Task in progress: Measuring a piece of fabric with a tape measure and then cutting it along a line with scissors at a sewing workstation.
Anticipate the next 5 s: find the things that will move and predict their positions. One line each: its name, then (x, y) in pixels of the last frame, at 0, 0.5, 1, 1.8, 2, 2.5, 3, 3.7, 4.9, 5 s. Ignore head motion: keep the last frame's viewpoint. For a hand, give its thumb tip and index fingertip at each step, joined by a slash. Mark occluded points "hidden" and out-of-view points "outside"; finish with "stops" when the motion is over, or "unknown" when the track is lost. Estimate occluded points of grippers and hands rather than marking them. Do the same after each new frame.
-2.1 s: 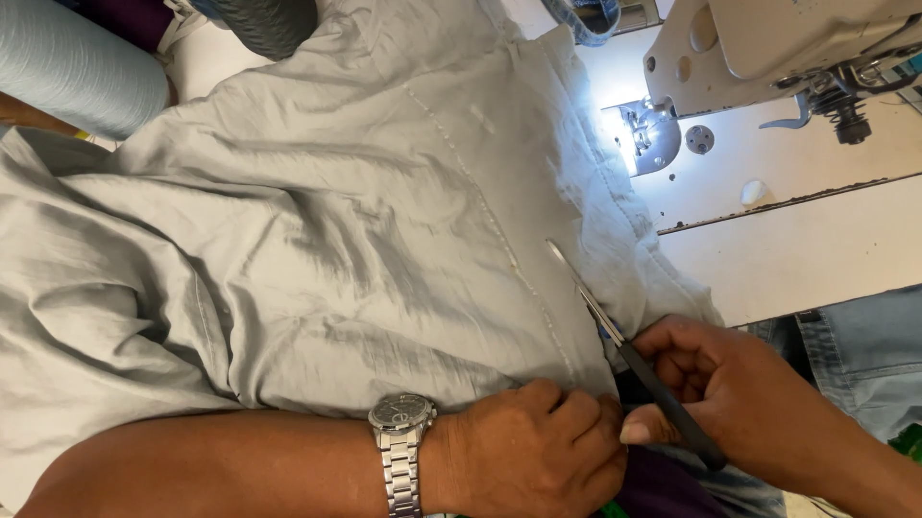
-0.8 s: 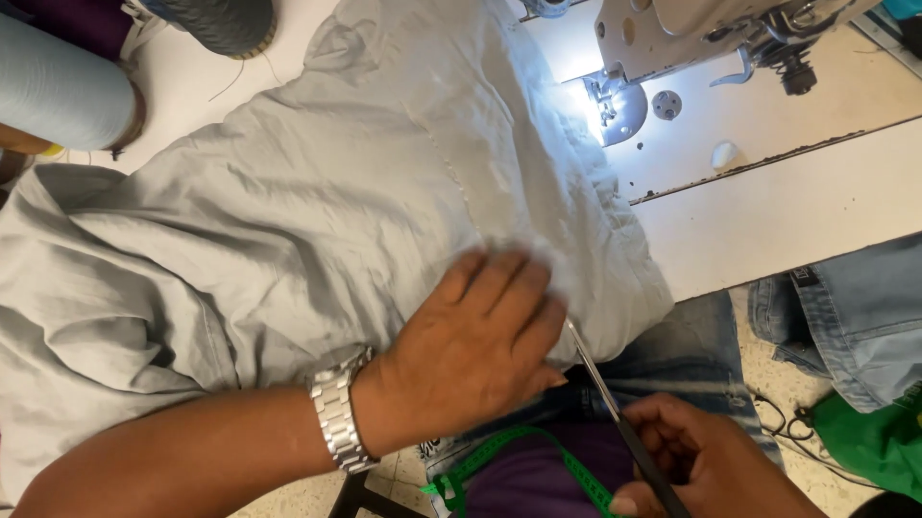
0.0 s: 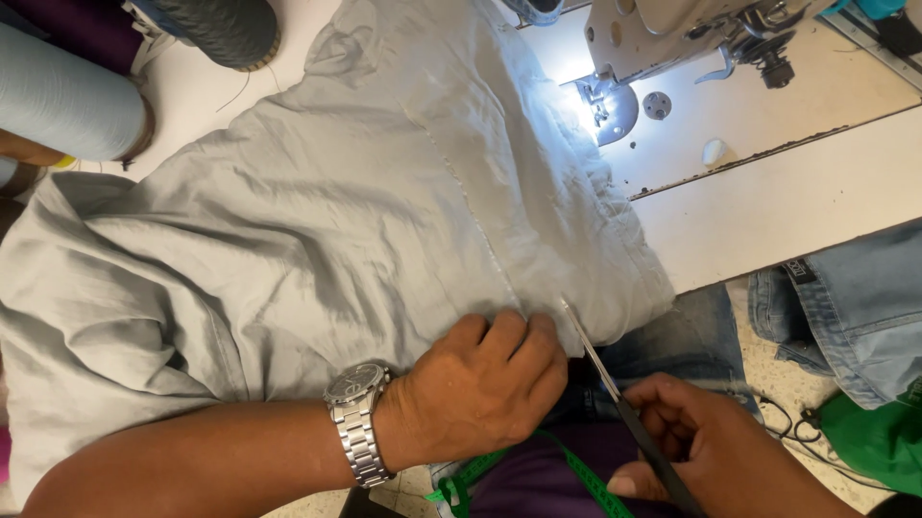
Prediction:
black-handled scissors: (621, 403) (621, 407) (624, 409) (615, 388) (608, 376) (604, 360) (599, 351) (594, 344) (597, 337) (600, 337)
left hand: (547, 358)/(549, 349) (557, 359)/(566, 334) (556, 361)/(567, 338) (553, 368)/(565, 348) (553, 372)/(564, 349) (550, 376)/(565, 349) (552, 378)/(565, 351) stops
right hand: (604, 476)/(609, 424) (608, 480)/(613, 422) (611, 485)/(620, 431) (599, 455)/(606, 412) (595, 450)/(603, 404) (589, 437)/(599, 387) (582, 425)/(593, 374) (574, 414)/(581, 368) (578, 411)/(588, 357) (583, 411)/(593, 358)

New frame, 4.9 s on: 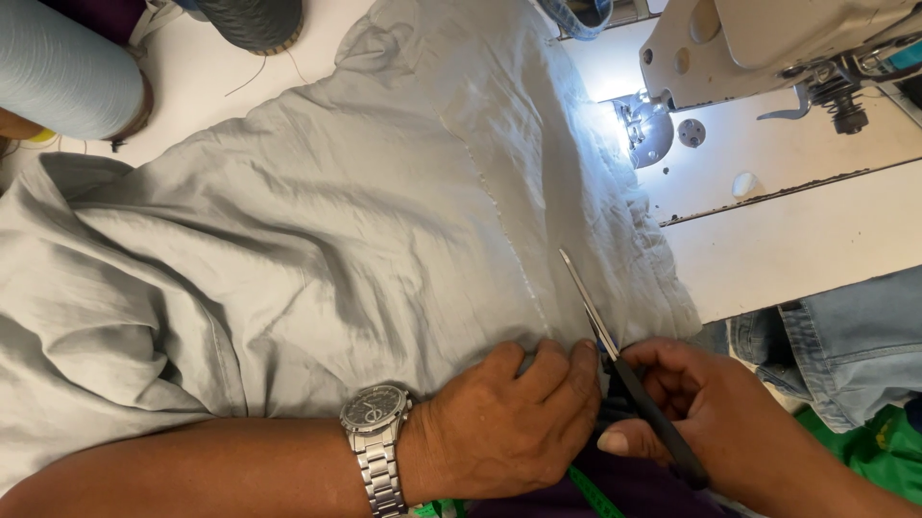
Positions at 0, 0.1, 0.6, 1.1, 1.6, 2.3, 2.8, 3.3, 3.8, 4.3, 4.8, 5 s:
light grey fabric garment: (363, 248) (364, 247) (362, 248) (362, 248) (361, 252) (359, 251) (357, 255) (357, 259) (357, 258) (375, 281) (390, 287) (381, 272)
black-handled scissors: (617, 361) (619, 361) (615, 352) (616, 338) (610, 325) (607, 307) (597, 293) (588, 280) (611, 335) (655, 384) (711, 398) (699, 401)
left hand: (586, 415)/(597, 377) (586, 415)/(597, 379) (587, 413)/(598, 377) (586, 421)/(590, 393) (583, 423)/(591, 395) (582, 423)/(594, 392) (578, 427)/(595, 395) (583, 445)/(599, 408) (561, 368)/(571, 355) (565, 362)/(526, 222) (573, 351)/(573, 268) (544, 272)/(536, 181)
right hand: (598, 438)/(604, 380) (601, 437)/(609, 381) (594, 422)/(604, 379) (597, 405)/(603, 370) (592, 395)/(602, 355) (589, 377)/(602, 342) (579, 362)/(594, 325) (569, 353)/(586, 315) (587, 398)/(596, 367) (638, 439)/(654, 410) (671, 449)/(712, 367) (652, 432)/(714, 362)

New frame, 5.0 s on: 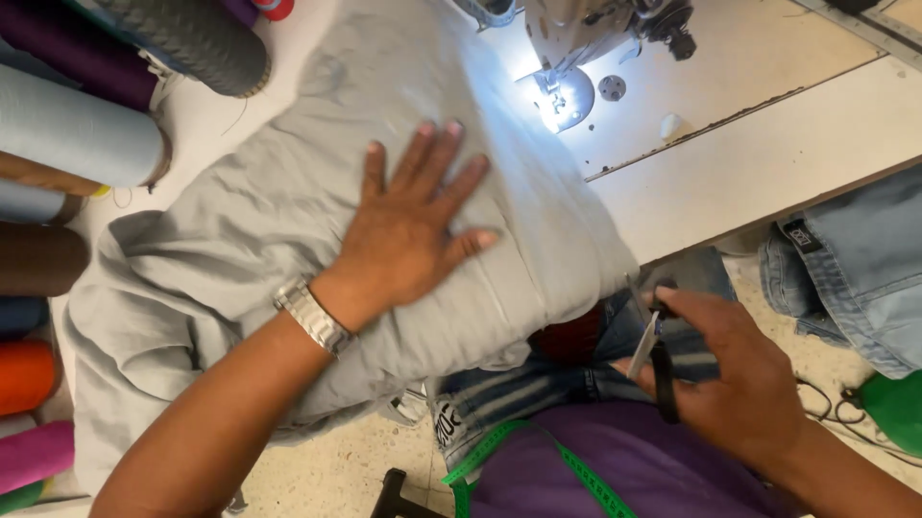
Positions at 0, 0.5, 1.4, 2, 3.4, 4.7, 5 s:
light grey fabric garment: (360, 252) (338, 206) (343, 215) (336, 222) (326, 225) (338, 240) (347, 249)
black-handled scissors: (655, 331) (589, 253) (642, 380) (584, 327) (574, 309) (566, 292) (579, 315)
left hand: (488, 230)/(481, 156) (508, 266)/(495, 270) (512, 296)/(514, 302) (509, 307)/(512, 312) (513, 324)/(516, 324) (535, 377)/(535, 370) (543, 393)/(539, 385)
right hand: (621, 368)/(660, 290) (607, 294)/(603, 212) (634, 430)/(628, 385) (564, 397)/(571, 341) (558, 378)/(572, 313) (542, 353)/(559, 318) (558, 383)/(572, 327)

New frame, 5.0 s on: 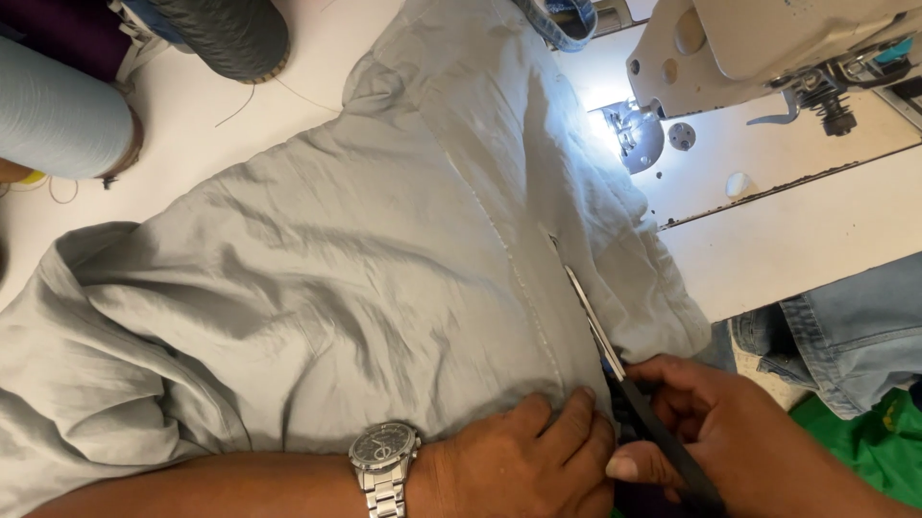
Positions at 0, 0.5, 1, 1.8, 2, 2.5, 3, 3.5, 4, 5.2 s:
light grey fabric garment: (372, 295) (375, 292) (377, 295) (376, 294) (375, 295) (390, 292) (390, 300) (399, 299) (398, 302) (395, 307)
black-handled scissors: (622, 378) (616, 380) (613, 368) (613, 346) (610, 351) (624, 383) (618, 379) (616, 392) (613, 391) (619, 379)
left hand: (611, 484)/(595, 467) (607, 485)/(598, 470) (606, 488)/(596, 474) (603, 475)/(594, 465) (587, 475)/(583, 469) (585, 401)/(582, 338) (571, 396)/(588, 347) (576, 409)/(588, 370) (577, 412)/(586, 380) (580, 412)/(576, 393)
right hand: (607, 459)/(608, 387) (604, 457)/(605, 380) (598, 443)/(605, 367) (593, 412)/(600, 351) (593, 416)/(598, 362) (609, 457)/(609, 391) (600, 450)/(600, 381) (602, 460)/(607, 393) (600, 463)/(603, 391) (603, 443)/(598, 370)

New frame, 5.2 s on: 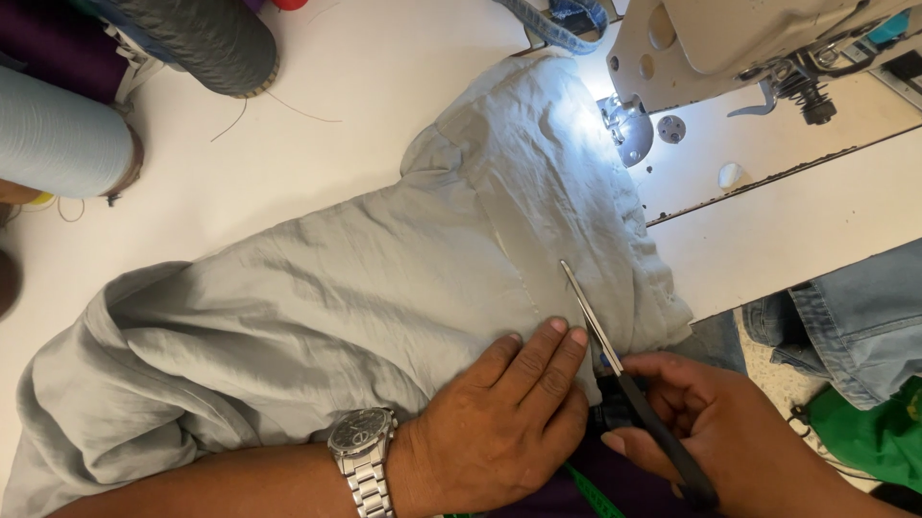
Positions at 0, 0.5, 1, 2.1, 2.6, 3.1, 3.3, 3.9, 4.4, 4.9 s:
light grey fabric garment: (392, 311) (387, 314) (389, 319) (388, 322) (387, 323) (388, 324) stops
black-handled scissors: (621, 376) (620, 373) (614, 368) (611, 372) (609, 372) (611, 364) (613, 361) (612, 350) (607, 338) (602, 327)
left hand: (575, 410)/(573, 391) (573, 414)/(571, 397) (578, 430)/(578, 403) (575, 434)/(573, 412) (574, 436)/(575, 413) (580, 442)/(575, 421) (583, 447)/(574, 425) (586, 448)/(576, 435) (586, 445)/(580, 431) (585, 438)/(578, 433)
right hand: (605, 440)/(600, 367) (608, 449)/(606, 388) (598, 439)/(594, 372) (595, 452)/(598, 374) (594, 455)/(599, 372) (596, 446)/(600, 364) (594, 440)/(603, 361) (591, 418)/(597, 359) (588, 404)/(595, 345) (587, 393)/(592, 332)

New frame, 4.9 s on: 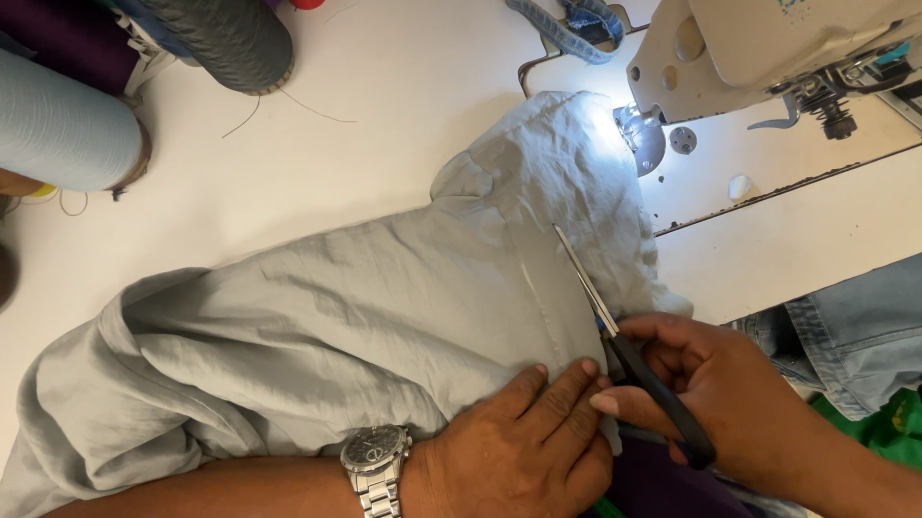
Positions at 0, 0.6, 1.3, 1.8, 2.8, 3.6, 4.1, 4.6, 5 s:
light grey fabric garment: (406, 335) (394, 332) (423, 341) (504, 402) hidden hidden hidden hidden hidden
black-handled scissors: (615, 335) (609, 323) (619, 313) (603, 319) (675, 400) (683, 371) (647, 372) (634, 342) (639, 323)
left hand: (606, 447)/(596, 442) (592, 435)/(585, 425) (501, 153)/(476, 157) (640, 11)/(528, 59) unknown
right hand: (601, 402)/(604, 340) (593, 384)/(597, 334) (606, 387)/(605, 314) (595, 409)/(589, 304) outside/(636, 392) outside/(653, 352) outside/(593, 331) (629, 508)/(612, 291) (621, 461)/(629, 295)

